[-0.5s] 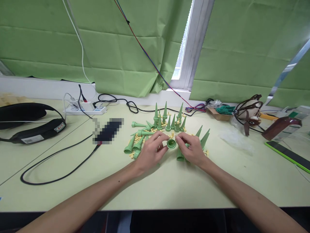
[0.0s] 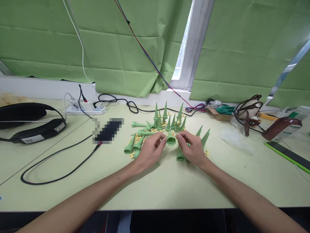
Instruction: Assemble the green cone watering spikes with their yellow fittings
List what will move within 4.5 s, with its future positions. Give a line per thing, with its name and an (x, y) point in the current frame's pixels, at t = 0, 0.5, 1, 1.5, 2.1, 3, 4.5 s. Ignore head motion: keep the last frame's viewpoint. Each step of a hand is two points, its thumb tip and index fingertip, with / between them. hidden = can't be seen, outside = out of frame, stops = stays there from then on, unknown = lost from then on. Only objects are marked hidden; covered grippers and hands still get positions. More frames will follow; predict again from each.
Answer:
left hand: (166, 139)/(165, 146) (168, 139)/(163, 152) (171, 143)/(170, 146) (171, 145)/(170, 144) (168, 145)/(173, 140) (168, 138)/(166, 141) (169, 145)/(171, 140)
right hand: (178, 136)/(178, 142) (176, 138)/(175, 144) (176, 138)/(176, 144) (176, 139)/(176, 144) (176, 137)/(177, 144) (179, 134)/(179, 142) (178, 137)/(184, 148)

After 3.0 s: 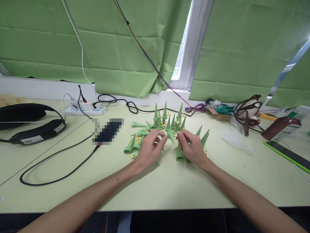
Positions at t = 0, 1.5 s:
left hand: (167, 138)/(166, 141) (169, 145)/(171, 140)
right hand: (178, 134)/(179, 142) (178, 137)/(184, 149)

